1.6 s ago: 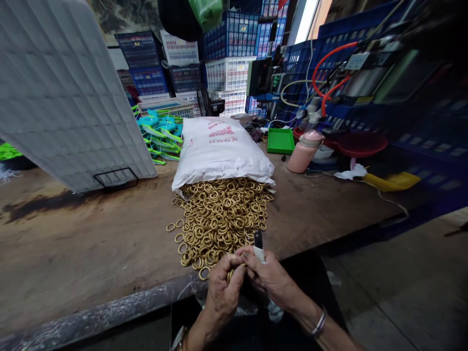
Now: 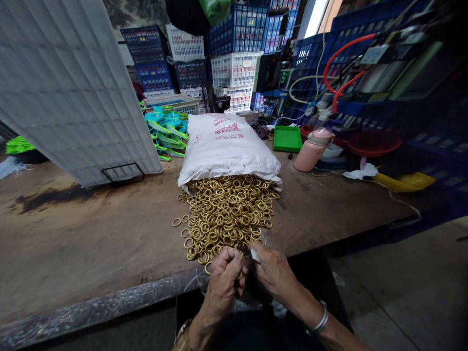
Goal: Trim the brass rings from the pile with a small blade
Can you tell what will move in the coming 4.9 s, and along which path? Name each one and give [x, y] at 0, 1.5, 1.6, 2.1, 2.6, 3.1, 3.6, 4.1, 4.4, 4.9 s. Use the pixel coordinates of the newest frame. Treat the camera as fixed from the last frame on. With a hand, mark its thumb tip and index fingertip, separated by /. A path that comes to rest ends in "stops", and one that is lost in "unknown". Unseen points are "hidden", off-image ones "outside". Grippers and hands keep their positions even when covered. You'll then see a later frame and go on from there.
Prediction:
small blade with white-wrapped handle: [253, 255] [265, 252] [264, 251] [262, 254] [260, 253] [259, 251] [252, 260] [264, 246] [253, 261] [273, 240]
handful of brass rings: [238, 272] [232, 269] [232, 269] [233, 267] [233, 266] [233, 268] [232, 268] [234, 270] [231, 270] [248, 292]
left hand: [242, 257]/[241, 264] [239, 252]/[239, 258] [240, 253]/[240, 258] [243, 254]/[245, 255] [247, 257]/[248, 265] [245, 257]/[246, 266] [244, 257]/[243, 265] [248, 260]/[245, 268] [246, 258]/[244, 269] [260, 280]/[257, 287]
right hand: [264, 262]/[252, 256] [253, 246]/[254, 249] [252, 247]/[253, 250] [250, 252]/[252, 253] [247, 248]/[254, 259] [248, 248]/[251, 258] [259, 265]/[250, 264] [269, 254]/[260, 250] [261, 268]/[250, 264] [277, 246]/[272, 244]

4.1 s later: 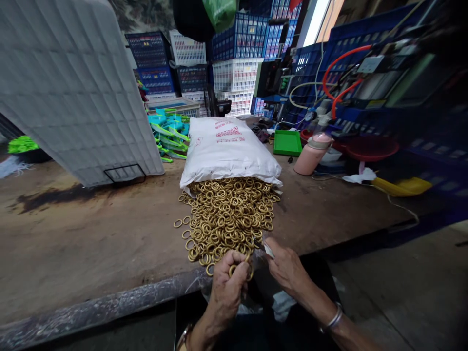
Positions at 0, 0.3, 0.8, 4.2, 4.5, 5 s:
small blade with white-wrapped handle: [265, 249] [254, 263] [274, 243] [251, 276] [240, 273] [258, 258]
handful of brass rings: [235, 271] [233, 271] [249, 294] hidden hidden hidden
left hand: [249, 262]/[247, 270] [247, 260]/[245, 270] [262, 282]/[259, 289] unknown
right hand: [270, 257]/[260, 253] [262, 270]/[251, 266] [277, 248]/[272, 247] [259, 276]/[245, 266] [250, 276]/[237, 261] [245, 256]/[247, 265]

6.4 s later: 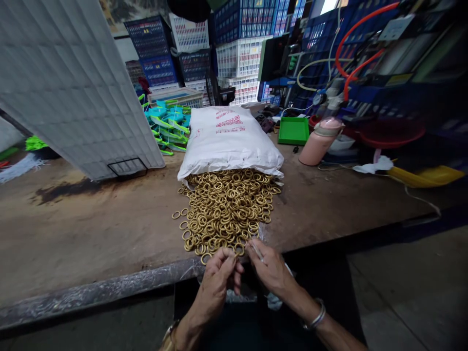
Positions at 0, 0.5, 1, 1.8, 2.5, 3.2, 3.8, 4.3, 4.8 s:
small blade with white-wrapped handle: [257, 253] [244, 262] [251, 257] [247, 251] [248, 250] [250, 259] [243, 261] [231, 252] [239, 255]
handful of brass rings: [235, 259] [232, 261] [239, 271] [224, 274] hidden hidden hidden [204, 283] hidden
brass ring: hidden hidden hidden hidden [234, 255] [233, 257] [229, 268] hidden hidden
left hand: [235, 255]/[238, 261] [237, 256]/[235, 263] [241, 273]/[240, 286] [228, 253]/[232, 260] [234, 255]/[235, 265] [231, 256]/[232, 269] [223, 268]/[225, 281] [211, 261]/[215, 255] [224, 253]/[228, 258]
right hand: [248, 250]/[248, 258] [251, 265]/[243, 262] [260, 265]/[251, 259] [251, 252]/[245, 250] [237, 249]/[241, 266] [242, 256]/[241, 264] [251, 263]/[243, 260] [239, 254]/[237, 249] [240, 253]/[235, 252]

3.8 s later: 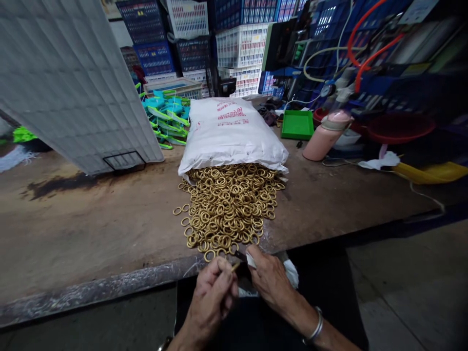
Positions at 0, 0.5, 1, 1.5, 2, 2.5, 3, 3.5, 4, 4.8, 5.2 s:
small blade with white-wrapped handle: [247, 258] [234, 249] [244, 253] [249, 244] [252, 243] [253, 249] [244, 261] [243, 261] [242, 263] [247, 256] [260, 237]
handful of brass rings: hidden [209, 283] hidden hidden hidden hidden hidden hidden hidden hidden [228, 285]
brass ring: hidden hidden [231, 251] [233, 249] [235, 253] [236, 256] [233, 257] [233, 259] [232, 259] [243, 283] hidden
left hand: [229, 268]/[231, 281] [215, 260]/[219, 253] [229, 251]/[232, 257] [238, 251]/[240, 264] [239, 255]/[242, 263] [233, 255]/[236, 265] [231, 255]/[233, 263] [232, 255]/[232, 265] [231, 256]/[231, 268] [239, 281]/[237, 299] [233, 258]/[240, 272]
right hand: [255, 261]/[246, 258] [243, 251]/[240, 246] [244, 251]/[239, 249] [237, 243]/[241, 257] [237, 244]/[242, 258] [239, 245]/[241, 258] [249, 265]/[238, 263] [252, 268]/[239, 263] [252, 270]/[239, 262] [259, 267]/[247, 260] [262, 240]/[261, 236]

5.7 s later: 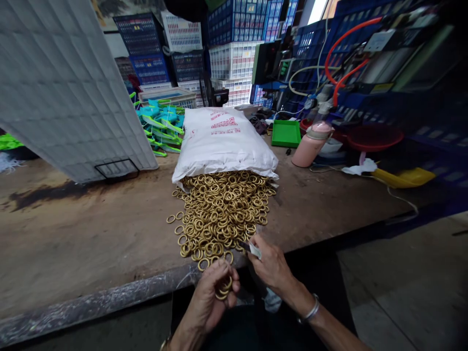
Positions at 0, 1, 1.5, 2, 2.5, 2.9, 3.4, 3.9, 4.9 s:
small blade with white-wrapped handle: [252, 250] [251, 257] [251, 256] [241, 271] [241, 259] [239, 244] [249, 248] [250, 263] [250, 257]
handful of brass rings: [224, 288] hidden hidden hidden hidden [223, 297] [225, 291] [220, 275] [221, 275]
brass ring: hidden [235, 265] [235, 267] [230, 269] [231, 274] hidden hidden hidden hidden
left hand: [229, 264]/[231, 268] [236, 264]/[235, 276] [232, 265]/[233, 275] [230, 266]/[228, 275] [233, 277]/[228, 284] [232, 273]/[233, 279] [231, 267]/[233, 275] [233, 264]/[231, 273] [233, 263]/[233, 277]
right hand: [253, 252]/[249, 249] [237, 258]/[241, 268] [238, 257]/[241, 270] [246, 277]/[237, 275] [253, 273]/[243, 264] [245, 251]/[246, 241] [248, 248]/[246, 249] [235, 262]/[243, 271] [237, 257]/[239, 272]

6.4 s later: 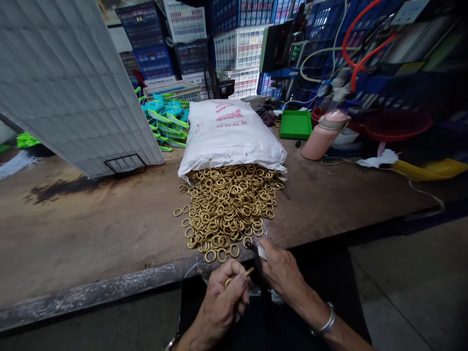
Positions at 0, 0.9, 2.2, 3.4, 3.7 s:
small blade with white-wrapped handle: [259, 251] [257, 245] [250, 252] [252, 238] [242, 229]
handful of brass rings: [230, 282] [229, 279] [226, 269] [229, 291] [225, 287]
left hand: [244, 270]/[243, 281] [235, 257]/[234, 261] [236, 258]/[239, 271] [233, 264]/[239, 277] [230, 259]/[233, 267]
right hand: [265, 257]/[257, 252] [247, 243]/[248, 249] [239, 248]/[243, 260] [258, 243]/[251, 240] [241, 229]/[241, 228]

